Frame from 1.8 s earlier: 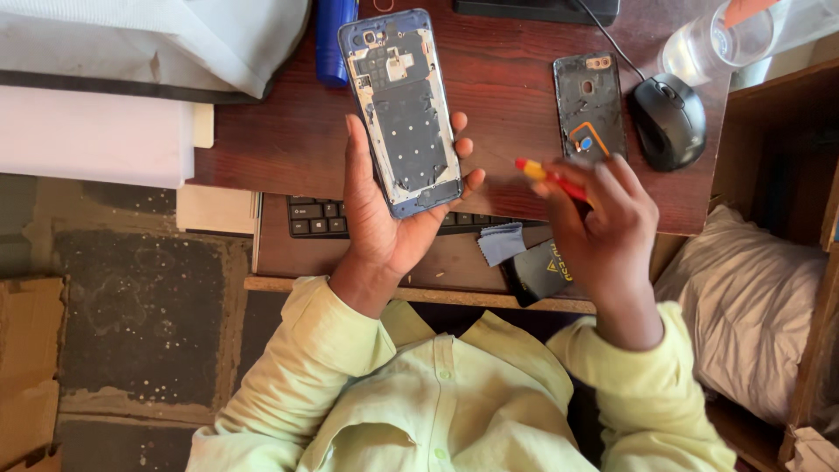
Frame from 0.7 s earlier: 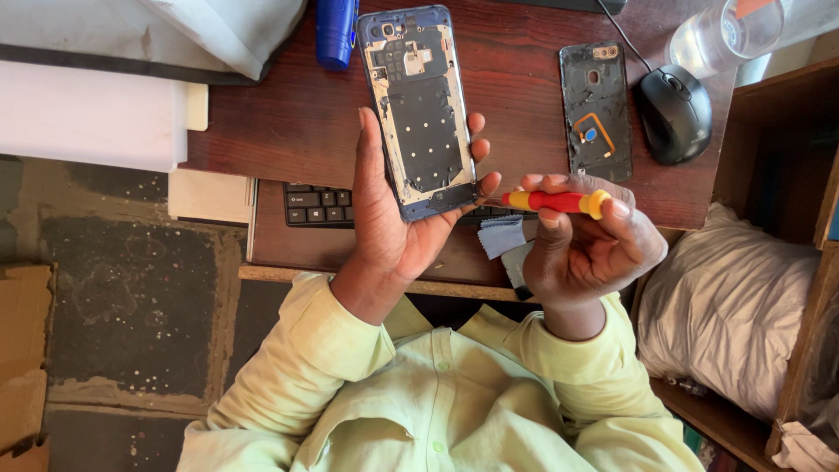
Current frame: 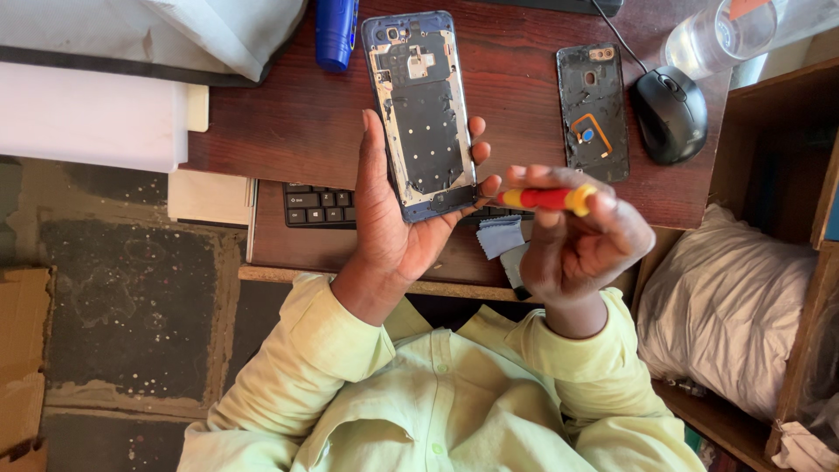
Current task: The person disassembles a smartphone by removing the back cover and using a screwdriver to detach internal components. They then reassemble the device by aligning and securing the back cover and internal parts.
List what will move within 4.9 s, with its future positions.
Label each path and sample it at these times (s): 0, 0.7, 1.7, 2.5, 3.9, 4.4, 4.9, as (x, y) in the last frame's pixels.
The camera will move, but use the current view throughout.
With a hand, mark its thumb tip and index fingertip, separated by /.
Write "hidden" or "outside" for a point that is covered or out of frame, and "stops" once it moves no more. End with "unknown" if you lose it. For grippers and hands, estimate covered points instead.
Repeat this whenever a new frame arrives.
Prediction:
blue smartphone without back cover: (421, 117) (420, 119) (420, 102) (582, 52) (469, 137) (485, 134) (503, 128)
red and yellow screwdriver: (532, 198) (531, 204) (650, 203) (707, 236) (540, 75) stops
left hand: (358, 118)/(448, 98) (360, 119)/(451, 104) (363, 103)/(446, 83) (543, 42)/(599, 29) (401, 148)/(491, 117) (414, 145)/(485, 131) (430, 143)/(501, 131)
right hand: (544, 220)/(596, 200) (550, 235)/(598, 204) (630, 213)/(668, 185) (683, 221)/(685, 210) (427, 255)/(507, 161) (441, 234)/(501, 163) (456, 230)/(522, 156)

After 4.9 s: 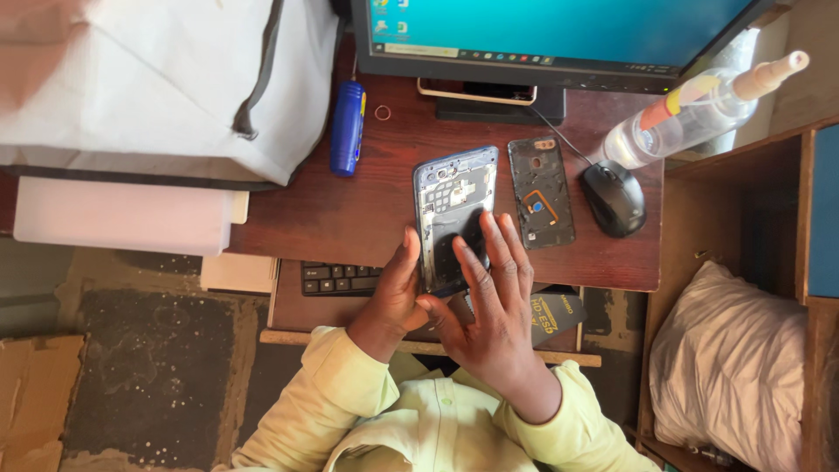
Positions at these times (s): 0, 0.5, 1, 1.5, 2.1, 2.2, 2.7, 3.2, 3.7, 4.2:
blue smartphone without back cover: (455, 218) (481, 217) (500, 243) (500, 247) (509, 248) (506, 248) (510, 231) (519, 230) (519, 230) (531, 227)
small SIM card tray: hidden hidden hidden hidden hidden hidden hidden hidden (483, 195) (455, 177)
left hand: (403, 231)/(461, 217) (483, 243)/(462, 198) (479, 230)/(482, 216) (482, 222)/(481, 222) (479, 233)/(481, 231) (476, 232)/(476, 229) (472, 201)/(465, 198) (485, 187)/(479, 200) (475, 185)/(472, 195) (445, 173)/(442, 183)
right hand: (422, 298)/(463, 240) (486, 258)/(485, 215) (510, 240)/(486, 218) (507, 249)/(496, 206) (508, 260)/(528, 191) (507, 258)/(528, 190) (504, 240)/(548, 186) (515, 236)/(554, 187) (518, 232)/(552, 186) (530, 231)/(564, 189)

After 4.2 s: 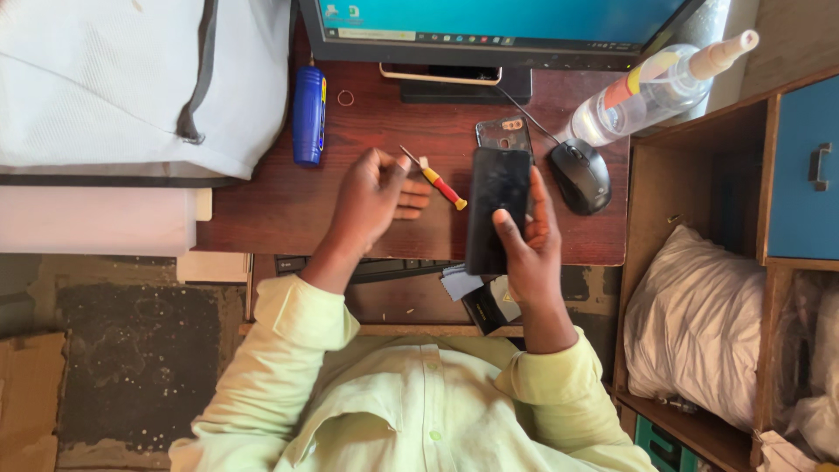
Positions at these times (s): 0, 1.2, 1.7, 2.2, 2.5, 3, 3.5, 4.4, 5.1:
blue smartphone without back cover: (498, 211) (495, 242) (492, 239) (488, 218) (487, 206) (489, 202) (488, 204) (469, 187) (461, 187)
small SIM card tray: (417, 163) (384, 174) stops
left hand: (406, 158)/(405, 169) (467, 208)/(477, 209) (458, 210)/(467, 211) (459, 263)/(459, 190) (466, 284)/(464, 217) (453, 273)/(457, 236) (453, 281)/(455, 240) (438, 272)/(418, 230) (440, 265)/(427, 233)
right hand: (496, 216)/(531, 170) (489, 255)/(516, 191) (483, 254)/(514, 188) (480, 226)/(514, 168) (483, 212)/(511, 161) (483, 211)/(517, 159) (479, 214)/(519, 162) (460, 198)/(505, 156) (457, 192)/(484, 160)

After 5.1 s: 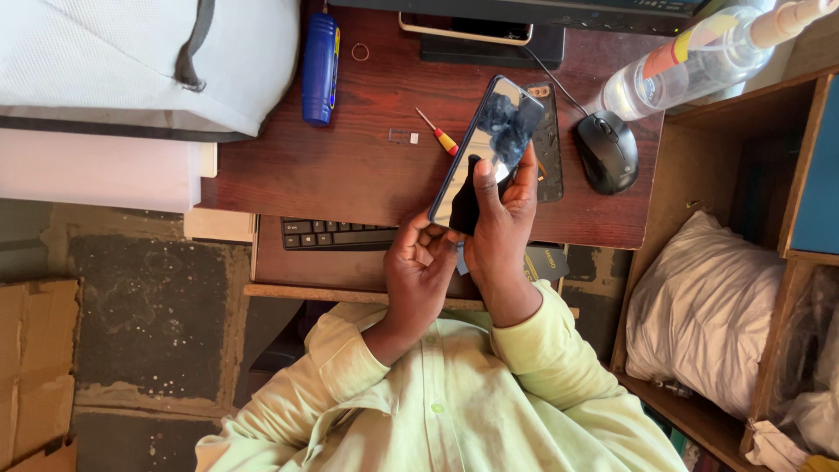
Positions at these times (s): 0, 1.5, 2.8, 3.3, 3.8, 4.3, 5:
blue smartphone without back cover: (486, 156) (483, 149) (488, 225) (482, 228) (480, 228) (481, 221) (481, 238)
left hand: (456, 240)/(445, 205) (457, 236)/(449, 222) (455, 208)/(459, 153) (447, 212)/(452, 170) (445, 212)/(452, 162) (452, 232)/(449, 152) (441, 227)/(441, 194)
right hand: (483, 162)/(514, 128) (481, 161)/(504, 131) (485, 239)/(501, 173) (483, 245)/(510, 177) (483, 239)/(496, 173) (483, 232)/(500, 169) (483, 253)/(500, 187)

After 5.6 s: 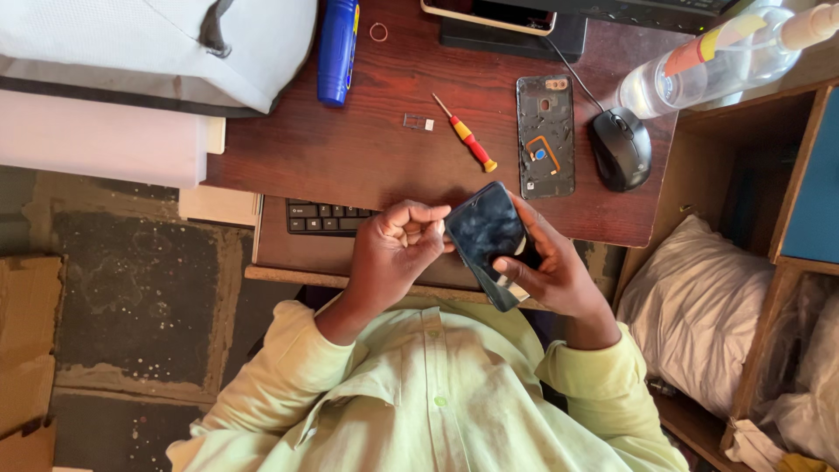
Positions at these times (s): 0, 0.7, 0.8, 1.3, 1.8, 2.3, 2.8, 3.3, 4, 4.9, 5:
blue smartphone without back cover: (493, 244) (502, 251) (499, 255) (497, 257) (495, 255) (493, 256) (495, 256) (497, 265) (502, 259) (500, 267) (500, 270)
left hand: (442, 230)/(448, 215) (435, 256)/(456, 233) (437, 254)/(457, 223) (438, 249)/(464, 228) (439, 247)/(465, 224) (436, 246)/(462, 223) (435, 247)/(461, 227) (434, 246)/(458, 236) (449, 251)/(465, 241) (442, 263)/(453, 259) (442, 268)/(452, 265)
right hand: (493, 266)/(504, 195) (517, 279)/(490, 205) (509, 279)/(480, 205) (510, 280)/(476, 212) (509, 277)/(476, 211) (509, 278)/(475, 211) (508, 279)/(473, 213) (514, 291)/(476, 228) (518, 283)/(480, 220) (510, 292)/(468, 229) (509, 296)/(466, 231)

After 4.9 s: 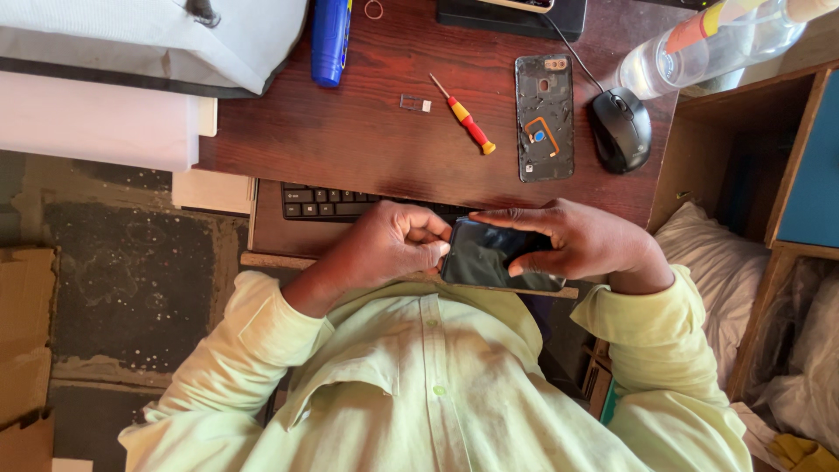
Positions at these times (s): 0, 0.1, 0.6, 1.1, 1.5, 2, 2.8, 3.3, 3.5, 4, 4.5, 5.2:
blue smartphone without back cover: (503, 254) (503, 258) (500, 255) (505, 259) (503, 260) (495, 273) (467, 210) (440, 183) (448, 179) (448, 179) (440, 175) (437, 172)
left hand: (444, 250)/(454, 246) (444, 255)/(454, 252) (444, 249)/(450, 245) (444, 254)/(458, 247) (444, 256)/(454, 249) (437, 267)/(449, 264) (441, 240)/(446, 205) (458, 182)/(430, 164) (449, 163)/(441, 162) (436, 158)/(442, 162) (435, 159)/(428, 156) (435, 155)/(427, 152)
right hand: (513, 279)/(471, 215) (512, 283)/(470, 217) (508, 278)/(469, 214) (515, 279)/(474, 217) (509, 281)/(469, 217) (500, 297)/(454, 231) (477, 227)/(480, 166) (461, 269)/(485, 187) (491, 255)/(529, 201) (499, 242)/(519, 212) (496, 238)/(516, 198) (491, 235)/(509, 200)

